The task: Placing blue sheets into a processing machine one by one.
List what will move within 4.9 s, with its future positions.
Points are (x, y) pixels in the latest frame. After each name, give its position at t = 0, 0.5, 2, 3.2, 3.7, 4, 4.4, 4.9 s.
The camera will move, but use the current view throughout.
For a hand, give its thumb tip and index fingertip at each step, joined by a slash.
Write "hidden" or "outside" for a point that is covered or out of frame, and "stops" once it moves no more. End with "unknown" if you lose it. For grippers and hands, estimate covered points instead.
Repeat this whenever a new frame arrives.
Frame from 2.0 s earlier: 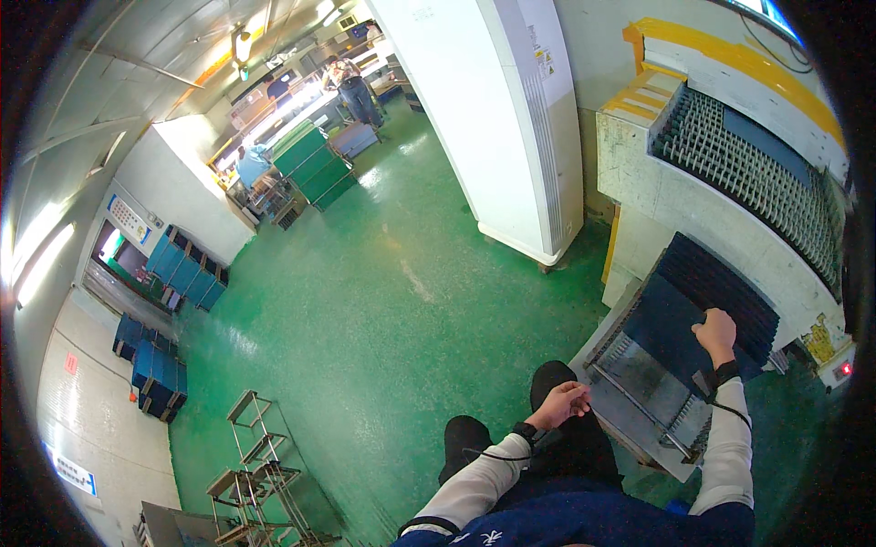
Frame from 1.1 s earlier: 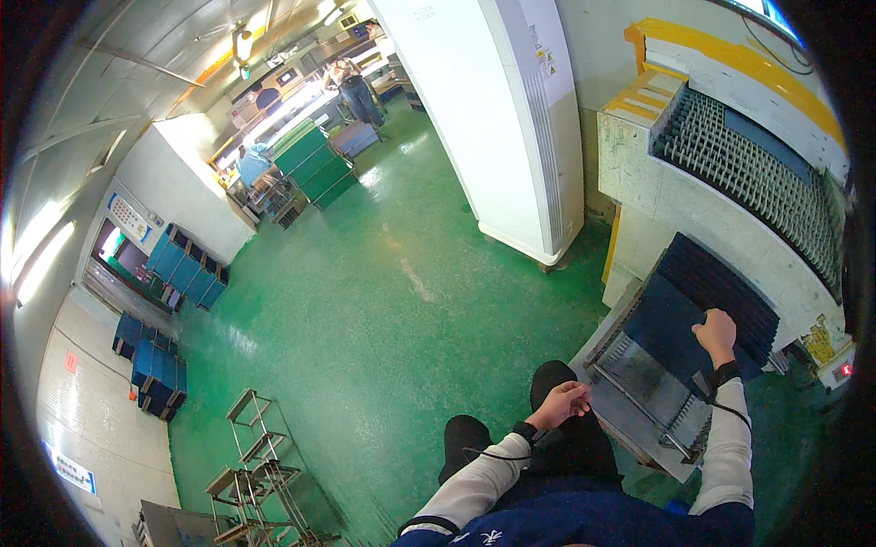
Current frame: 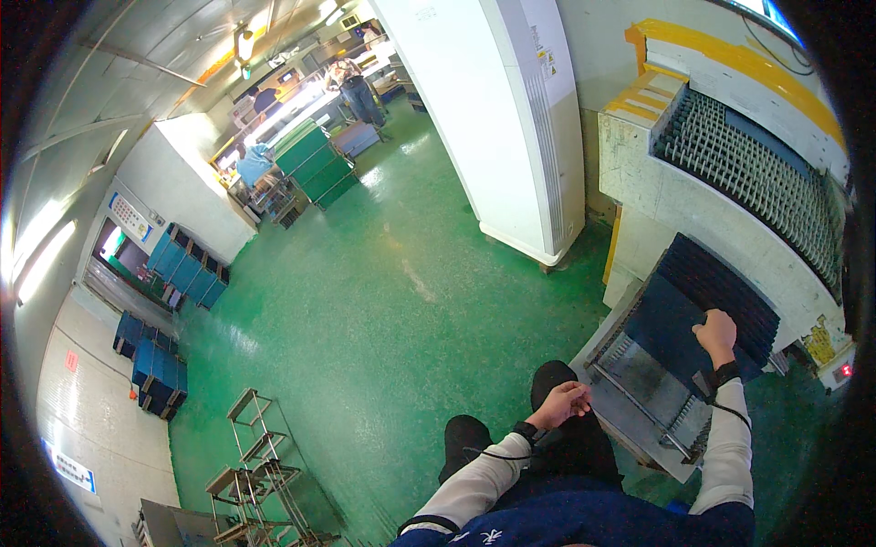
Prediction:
blue sheet: (675, 332) (675, 333) (675, 334) (675, 334) (681, 335) (721, 315) (778, 195) (779, 177)
right hand: (699, 329)/(708, 325) (699, 329)/(709, 325) (699, 329)/(708, 324) (698, 329)/(708, 324) (700, 331)/(709, 328) (729, 297)/(739, 283) (798, 246)/(803, 225) (786, 203)/(788, 214)

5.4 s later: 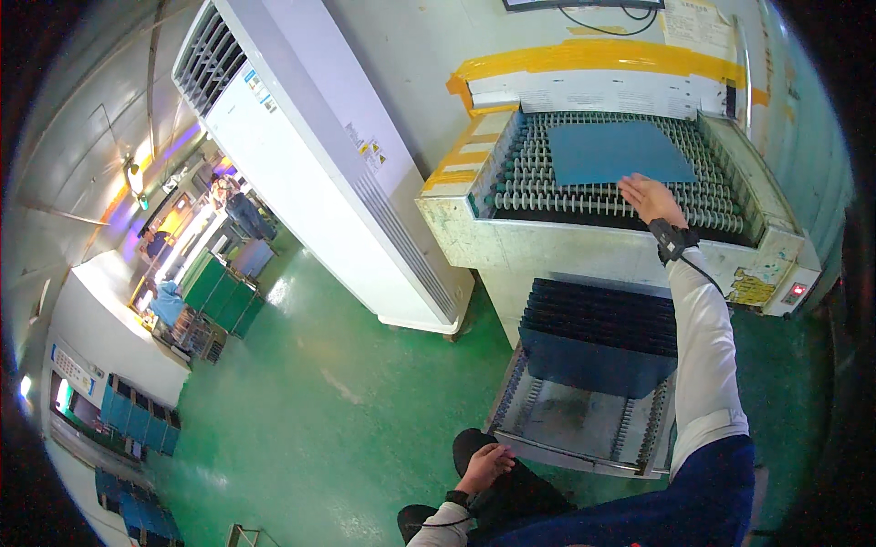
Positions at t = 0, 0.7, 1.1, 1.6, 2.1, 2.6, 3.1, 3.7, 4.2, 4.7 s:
blue sheet: (595, 365) (595, 365) (594, 366) (591, 368) (606, 322) (628, 207) (646, 206) (644, 203) (631, 176) (639, 198)
right hand: (641, 177)/(635, 174) (587, 326)/(584, 320) (594, 351)/(594, 337) (591, 349)/(596, 341) (635, 277)/(634, 258) (686, 239)/(688, 243) (690, 244)/(690, 250) (678, 233)/(677, 239) (654, 189)/(652, 195) (671, 228)/(666, 237)

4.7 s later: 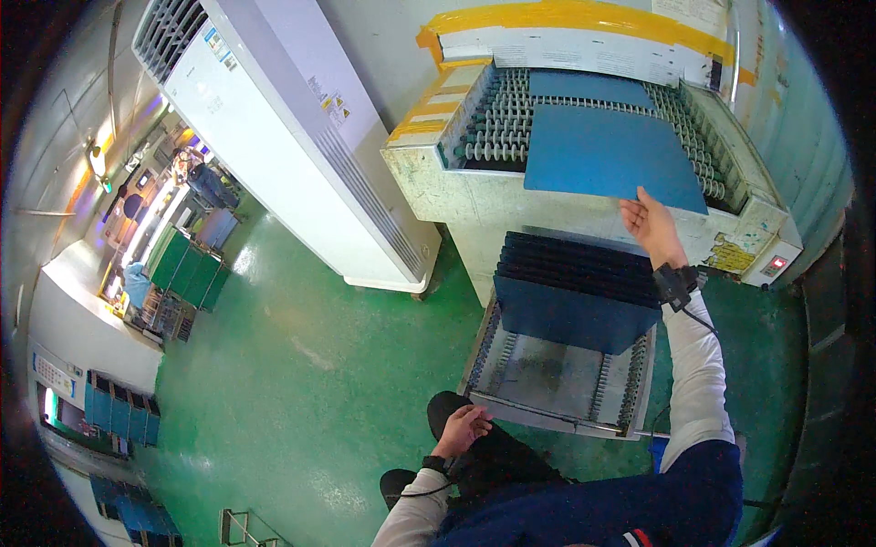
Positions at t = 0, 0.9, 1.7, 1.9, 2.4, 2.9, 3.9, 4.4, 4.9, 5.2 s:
blue sheet: (609, 155) (577, 150) stops
blue sheet: (572, 316) (572, 316) (561, 321) (561, 316) (555, 317) stops
right hand: (641, 188)/(635, 196) (592, 248)/(589, 256) (563, 301)/(567, 292) (575, 302)/(581, 295) (574, 301)/(581, 290) (573, 299)/(581, 283) stops

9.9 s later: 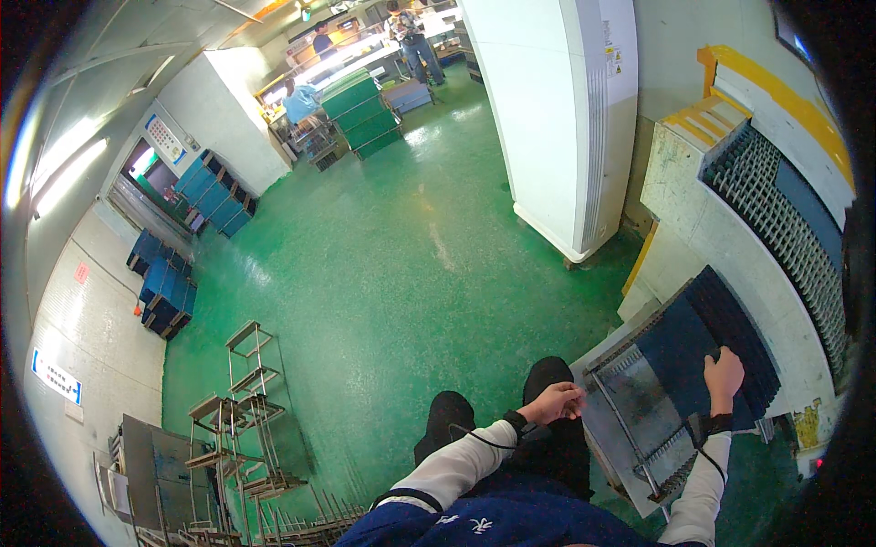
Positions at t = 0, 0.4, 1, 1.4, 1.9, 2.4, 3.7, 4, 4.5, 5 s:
blue sheet: (686, 362) (686, 363) (686, 363) (685, 363) (686, 363) (685, 363) (685, 362) (685, 363) (700, 363) (741, 336)
right hand: (711, 359)/(724, 350) (711, 359)/(724, 351) (711, 359)/(724, 350) (710, 359)/(724, 350) (710, 360)/(723, 352) (711, 360)/(724, 351) (711, 358)/(725, 349) (711, 359)/(724, 349) (719, 355)/(730, 347) (778, 327)/(789, 323)

